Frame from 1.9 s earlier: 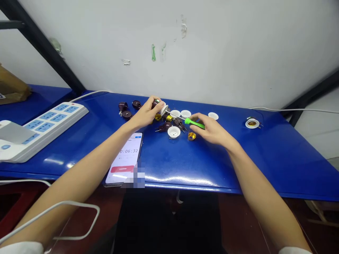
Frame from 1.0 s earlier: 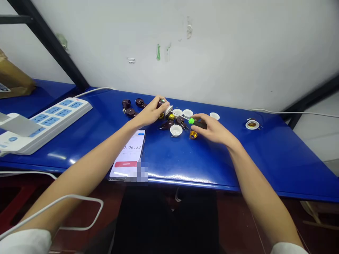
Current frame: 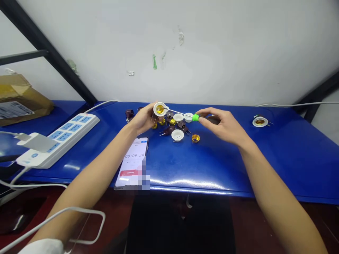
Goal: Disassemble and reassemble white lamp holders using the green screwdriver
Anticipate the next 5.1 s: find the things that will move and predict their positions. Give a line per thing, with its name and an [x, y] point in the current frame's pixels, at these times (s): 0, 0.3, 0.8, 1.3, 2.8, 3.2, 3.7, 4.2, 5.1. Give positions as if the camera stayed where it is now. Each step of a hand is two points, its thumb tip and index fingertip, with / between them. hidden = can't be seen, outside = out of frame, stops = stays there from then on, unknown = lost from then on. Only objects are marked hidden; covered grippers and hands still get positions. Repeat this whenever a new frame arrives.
green screwdriver: [197, 118] [220, 115] [218, 123] [217, 113] [225, 100] [226, 100] [229, 96] stops
white lamp holder shell: [159, 109] [160, 108] [160, 107] [161, 107] [167, 122] [167, 106] hidden hidden hidden
brown lamp holder base: [156, 112] [154, 112] [154, 113] [154, 113] [168, 114] hidden hidden hidden hidden
brown two-pin plug base: [181, 126] [181, 126] [181, 126] [181, 126] [181, 126] [194, 121] [198, 111] [197, 113] [196, 116]
left hand: [160, 101]/[160, 109] [160, 101]/[159, 107] [161, 101]/[160, 107] [161, 101]/[160, 108] [170, 116]/[171, 118] [194, 125]/[191, 120] [196, 120]/[196, 116] unknown
right hand: [198, 118]/[194, 117] [220, 112]/[217, 115] [216, 119]/[219, 122] [221, 107]/[224, 107] [232, 101]/[229, 100] [233, 101]/[231, 99] [237, 96]/[235, 95] stops

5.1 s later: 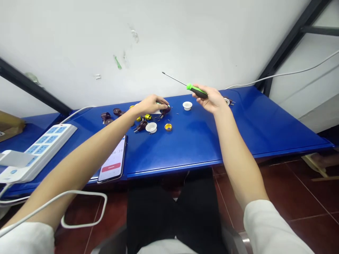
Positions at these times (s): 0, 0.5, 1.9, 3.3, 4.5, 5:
green screwdriver: [190, 87] [191, 85] [159, 107] [157, 114] [160, 122] [158, 120]
white lamp holder shell: hidden [138, 101] [132, 110] [138, 113] [140, 117] [141, 117]
brown lamp holder base: hidden [130, 101] [127, 115] [131, 116] stops
gold threaded socket: hidden [139, 101] [131, 109] [137, 113] hidden hidden
brown two-pin plug base: [165, 111] [160, 117] stops
left hand: [167, 108]/[169, 107] [142, 91]/[145, 93] [125, 103]/[130, 102] [133, 105]/[138, 106] [131, 112]/[138, 114] [133, 112]/[137, 114]
right hand: [196, 85]/[194, 86] [197, 83]/[195, 86] [162, 110]/[162, 107] [161, 116]/[159, 116] [161, 130]/[165, 122] unknown

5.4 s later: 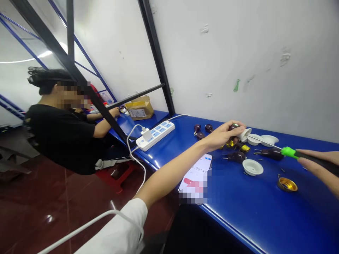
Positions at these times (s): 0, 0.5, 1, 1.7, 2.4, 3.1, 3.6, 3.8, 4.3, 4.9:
green screwdriver: [285, 149] [283, 146] [285, 144] [290, 149] [294, 143] [289, 146] [289, 148] stops
white lamp holder shell: [245, 133] [246, 125] [246, 124] [249, 126] [249, 126] [248, 128] [252, 131] stops
brown lamp holder base: [235, 129] [236, 127] [238, 126] [240, 129] [239, 128] [239, 130] [242, 132] stops
gold threaded socket: hidden [248, 125] [246, 124] [249, 126] [249, 126] [249, 129] [252, 131] stops
left hand: [247, 128]/[244, 129] [250, 119]/[244, 121] [251, 119]/[244, 120] [254, 120]/[247, 122] [255, 119]/[247, 122] [255, 122]/[246, 124] [257, 126]/[247, 126] stops

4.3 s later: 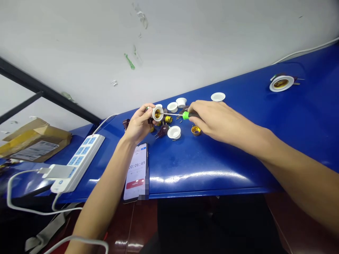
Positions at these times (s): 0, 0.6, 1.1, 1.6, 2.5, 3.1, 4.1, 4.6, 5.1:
right hand: [193, 118]/[192, 121] [193, 120]/[191, 120] [195, 116]/[194, 120] [194, 115]/[193, 117] [194, 118]/[192, 116] [194, 116]/[192, 116] [193, 119]/[191, 123] [192, 127]/[187, 121] [190, 127]/[185, 117]

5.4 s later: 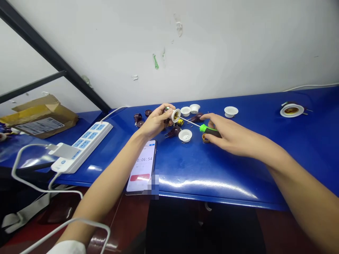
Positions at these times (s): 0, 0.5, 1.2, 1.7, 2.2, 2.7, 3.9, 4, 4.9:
green screwdriver: [203, 128] [203, 127] [203, 127] [205, 126] [204, 127] [204, 127] [206, 125] [209, 123] [221, 109]
brown lamp holder base: [168, 114] [168, 113] [168, 113] [167, 114] [168, 114] [168, 114] [167, 115] [166, 115] [174, 103]
gold threaded socket: [177, 115] [176, 115] [177, 116] [176, 114] [176, 115] [177, 115] [176, 114] [175, 113] [195, 127]
left hand: [178, 110]/[174, 111] [178, 110]/[174, 111] [179, 110]/[174, 111] [177, 109]/[173, 110] [177, 109]/[174, 110] [178, 111]/[174, 111] [177, 109]/[173, 110] [176, 108]/[173, 109] [183, 109]/[182, 105]
right hand: [204, 134]/[198, 120] [205, 127]/[197, 120] [203, 132]/[197, 119] [205, 128]/[199, 119] [205, 128]/[199, 120] [204, 129]/[198, 120] [206, 127]/[198, 116] [207, 125]/[200, 112] [220, 111]/[218, 102]

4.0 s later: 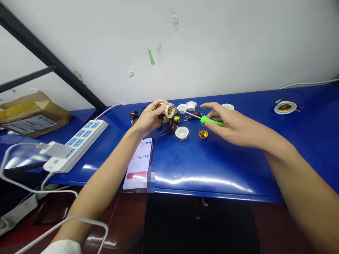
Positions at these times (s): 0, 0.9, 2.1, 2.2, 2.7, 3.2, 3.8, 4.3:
green screwdriver: [204, 120] [217, 106] [210, 108] [220, 103] [213, 103] [215, 100] [228, 99] [228, 102]
white lamp holder shell: [169, 111] [175, 107] [174, 117] [174, 118] [178, 116] [193, 114] [213, 114] [210, 115]
brown lamp holder base: [162, 113] [169, 101] [166, 111] [167, 111] [169, 110] [170, 109] [169, 114] [171, 119]
gold threaded socket: [171, 111] [191, 124] [197, 126] [209, 120] [204, 123] [207, 124] stops
left hand: [172, 105]/[168, 106] [179, 106]/[177, 103] [177, 118]/[176, 111] [178, 117]/[177, 112] [180, 110]/[181, 110] [181, 108]/[185, 106] [178, 119]/[180, 114] [171, 114]/[176, 110]
right hand: [202, 122]/[196, 109] [215, 109]/[213, 99] [192, 127]/[202, 123] [201, 116]/[214, 114] [196, 120]/[203, 113] [197, 112]/[209, 109] [219, 114]/[224, 109] [220, 116]/[224, 111]

